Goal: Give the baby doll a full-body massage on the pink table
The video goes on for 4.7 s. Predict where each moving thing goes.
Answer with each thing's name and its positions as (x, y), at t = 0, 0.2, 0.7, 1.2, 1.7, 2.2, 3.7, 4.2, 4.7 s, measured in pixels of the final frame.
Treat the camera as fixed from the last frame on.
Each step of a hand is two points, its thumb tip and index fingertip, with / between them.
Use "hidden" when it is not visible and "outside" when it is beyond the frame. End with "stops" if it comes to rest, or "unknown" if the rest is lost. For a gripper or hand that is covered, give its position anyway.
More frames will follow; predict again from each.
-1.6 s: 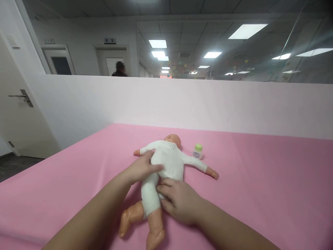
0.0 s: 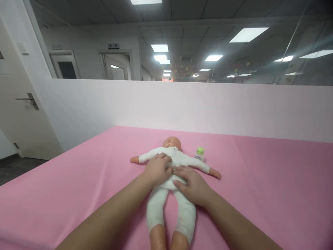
baby doll in white outfit: (171, 173) (170, 172) (172, 172) (172, 173) (172, 173) (173, 178) (174, 184) stops
left hand: (172, 166)/(173, 162) (168, 167)/(169, 163) (169, 181)/(165, 186) (169, 176)/(162, 181) (170, 167)/(169, 171) (173, 172)/(166, 178) (174, 178)/(173, 166) (175, 179)/(175, 164) (174, 180)/(174, 159)
right hand: (175, 182)/(170, 171) (173, 186)/(169, 171) (180, 182)/(181, 185) (179, 180)/(183, 189) (180, 176)/(178, 175) (180, 176)/(182, 184) (184, 177)/(178, 167) (181, 177)/(178, 165) (177, 177)/(179, 162)

